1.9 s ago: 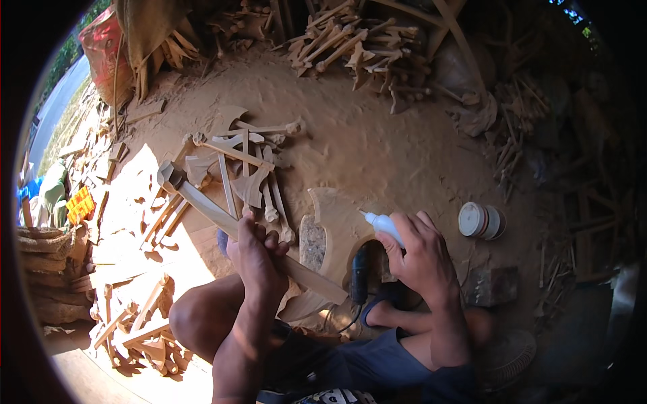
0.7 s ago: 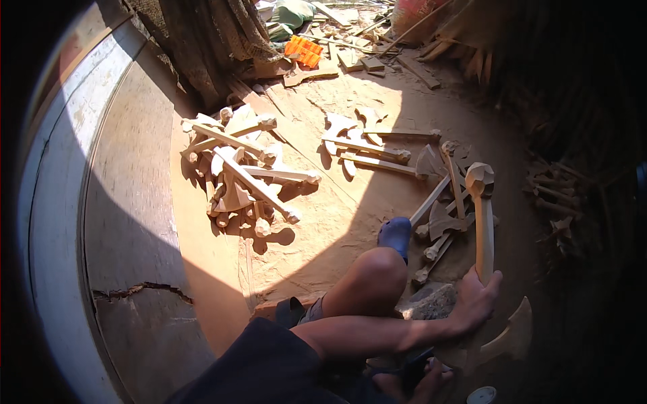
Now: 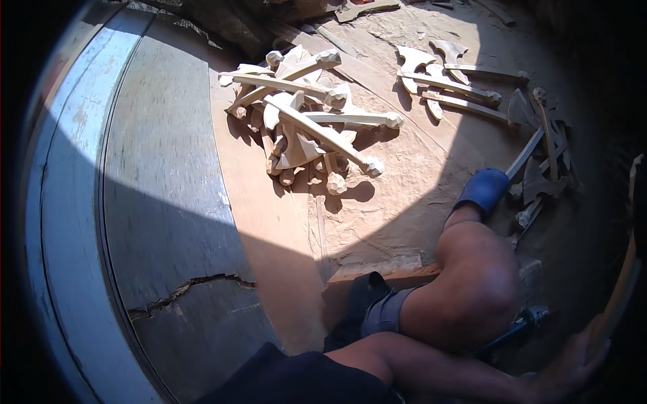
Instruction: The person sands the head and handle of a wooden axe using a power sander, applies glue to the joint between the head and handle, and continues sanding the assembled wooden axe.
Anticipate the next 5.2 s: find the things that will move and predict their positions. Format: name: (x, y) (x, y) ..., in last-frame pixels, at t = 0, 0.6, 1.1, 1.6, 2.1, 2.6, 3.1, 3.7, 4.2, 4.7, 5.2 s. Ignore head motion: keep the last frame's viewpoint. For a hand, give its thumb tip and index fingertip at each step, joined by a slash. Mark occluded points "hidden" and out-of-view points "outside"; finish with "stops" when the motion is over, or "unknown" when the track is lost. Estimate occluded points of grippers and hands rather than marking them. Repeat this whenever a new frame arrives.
wooden axe with faceted pommel: (607, 323) (570, 331) (555, 335) (553, 342) (536, 360) (533, 346) stops
small white glue bottle: hidden (468, 310) (468, 309) (468, 316) (501, 387) (555, 386) (552, 380) stops
left hand: (598, 326)/(591, 313) (576, 332)/(566, 327) (573, 332)/(562, 330) (569, 337)/(558, 339) (575, 307)/(561, 314) (573, 292)/(560, 296) stops
right hand: (527, 340)/(535, 337) (461, 317)/(468, 315) (455, 304)/(461, 303) (464, 350)/(469, 348) (502, 377)/(504, 377) (551, 385)/(562, 383) (545, 383)/(557, 382) (542, 383)/(555, 381) stops

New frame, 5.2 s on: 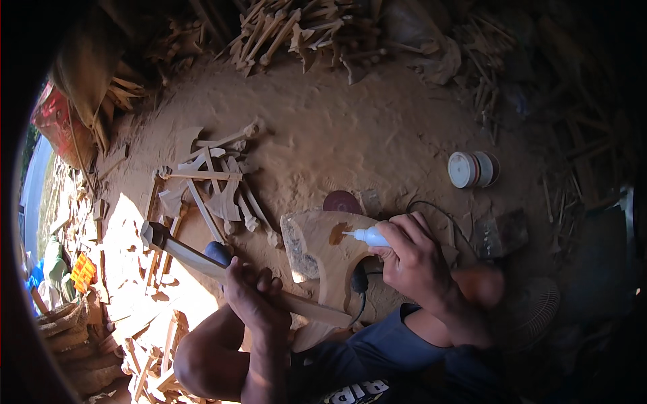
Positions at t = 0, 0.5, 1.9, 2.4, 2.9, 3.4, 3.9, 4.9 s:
wooden axe with faceted pommel: (287, 301) (284, 301) (274, 289) (254, 288) (252, 274) (277, 268) (276, 267) (277, 273)
angle grinder with sanding disc: (357, 265) (357, 265) (357, 265) (339, 251) (341, 270) (355, 275) (311, 266) (305, 259)
left hand: (234, 257)/(240, 271) (231, 255)/(236, 267) (205, 256)/(219, 264) (200, 257)/(213, 268) (230, 246)/(232, 255) (261, 248)/(266, 254) (264, 251)/(270, 257) (261, 252)/(264, 258)
right hand: (385, 245)/(380, 228) (387, 237)/(386, 227) (335, 272)/(336, 266) (346, 260)/(362, 244) (353, 249)/(342, 257) (391, 252)/(386, 239) (341, 273)/(362, 236) (333, 269)/(353, 236)

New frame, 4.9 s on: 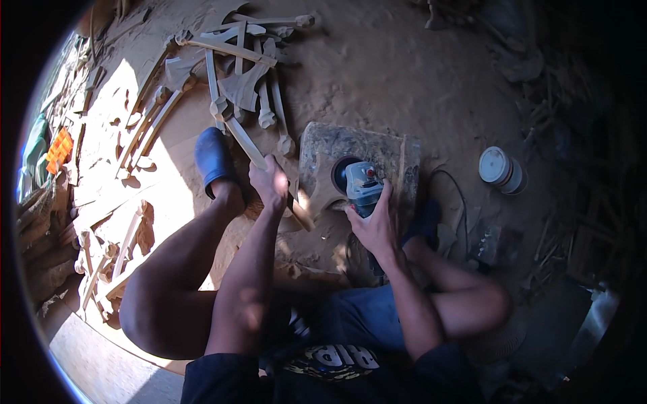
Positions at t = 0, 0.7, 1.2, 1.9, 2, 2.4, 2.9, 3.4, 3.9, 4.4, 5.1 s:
wooden axe with faceted pommel: (277, 186) (278, 187) (280, 189) (282, 188) (279, 188) (279, 185) (281, 188) (280, 186) (265, 155) hidden (199, 216)
angle grinder with sanding disc: (367, 199) (394, 199) (388, 201) (398, 201) (405, 204) (412, 214) (397, 224) (415, 229) (533, 278) (523, 273) (496, 234)
left hand: (268, 156)/(268, 163) (267, 157)/(268, 166) (267, 157)/(267, 166) (268, 158)/(269, 166) (268, 157)/(269, 165) (271, 155)/(273, 158) (274, 156)/(275, 161) (275, 157)/(278, 161) (266, 123)/(262, 127) unknown
right hand: (350, 208)/(386, 180) (364, 207)/(400, 189) (361, 214)/(398, 191) (364, 207)/(403, 186) (372, 204)/(411, 185) (377, 204)/(412, 182) (368, 213)/(406, 192) (389, 212)/(426, 194) (555, 249)/(545, 233) (553, 233)/(538, 220) (486, 223)/(513, 214)

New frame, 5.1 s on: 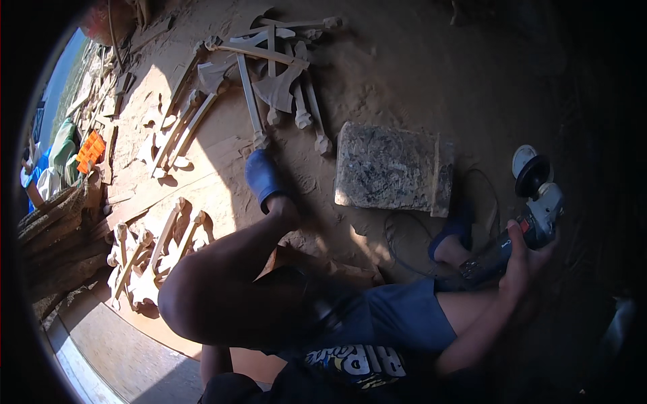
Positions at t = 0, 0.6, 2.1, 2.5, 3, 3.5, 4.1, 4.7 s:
angle grinder with sanding disc: (524, 232) (439, 183) (462, 225) (467, 234) (462, 236) (461, 233) (457, 223) (459, 221)
left hand: (234, 238)/(230, 226) (295, 214)/(294, 208) (287, 178)/(282, 176) (286, 203)/(280, 196) (280, 184)/(267, 172) (275, 177)/(266, 167) (274, 171)/(266, 165) (287, 177)/(281, 170)
right hand: (515, 222)/(542, 213) (420, 188)/(450, 160) (357, 290)/(354, 288) (391, 291)/(395, 294) (372, 289)/(380, 292) (372, 285)/(383, 287) (351, 275)/(373, 271) (357, 267)/(376, 257)

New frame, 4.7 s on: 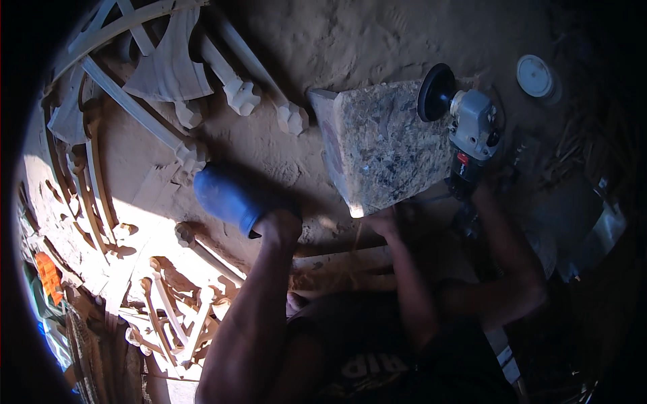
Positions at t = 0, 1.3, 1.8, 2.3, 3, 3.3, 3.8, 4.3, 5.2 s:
angle grinder with sanding disc: (470, 146) (497, 199) (466, 129) (446, 103) (565, 240) (586, 275) (576, 265) (553, 255) (493, 244)
wooden axe with faceted pommel: (123, 99) (123, 99) (123, 99) (107, 92) hidden hidden (269, 165) (366, 189) (367, 195)
wooden axe with faceted pommel: (131, 20) (131, 20) (131, 20) (131, 20) (121, 237) (233, 305) stops
left hand: (249, 172)/(235, 164) (278, 253)/(273, 251) (187, 165)/(181, 162) (162, 102)/(163, 99) unknown
right hand: (364, 212)/(379, 191) (418, 287)/(420, 248) (448, 164)/(493, 117) (430, 134)/(465, 88) (582, 237)/(602, 203) (591, 274)/(614, 246) (581, 268)/(595, 239) (539, 278)/(572, 230) (473, 267)/(516, 216)

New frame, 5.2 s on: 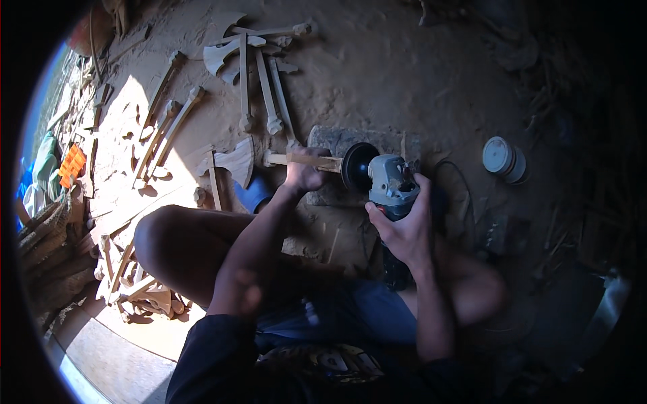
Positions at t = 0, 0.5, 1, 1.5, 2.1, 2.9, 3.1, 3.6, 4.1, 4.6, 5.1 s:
angle grinder with sanding disc: (393, 200) (390, 201) (390, 201) (389, 198) (472, 217) (400, 203) (389, 200) (391, 188) (392, 202) (470, 211) (469, 216)
wooden axe with faceted pommel: (311, 164) (319, 160) (328, 159) (337, 164) (356, 114) (380, 222) (381, 218) (384, 207) (385, 206) (406, 146) (326, 144)
left hand: (332, 166)/(326, 164) (329, 163)/(322, 161) (327, 166)/(321, 161) (326, 167)/(319, 162) (338, 116)/(331, 110) (356, 207)/(357, 210) (357, 204)/(359, 207) (358, 208)/(361, 206) (358, 208)/(360, 203) (334, 155)/(337, 139) (311, 82)/(316, 98)
right hand: (371, 207)/(406, 175) (370, 209)/(408, 177) (369, 205)/(407, 178) (369, 206)/(409, 178) (495, 200)/(485, 188) (383, 214)/(430, 182) (374, 214)/(420, 178) (374, 204)/(419, 168) (374, 214)/(418, 177) (453, 211)/(496, 200) (449, 219)/(491, 201)

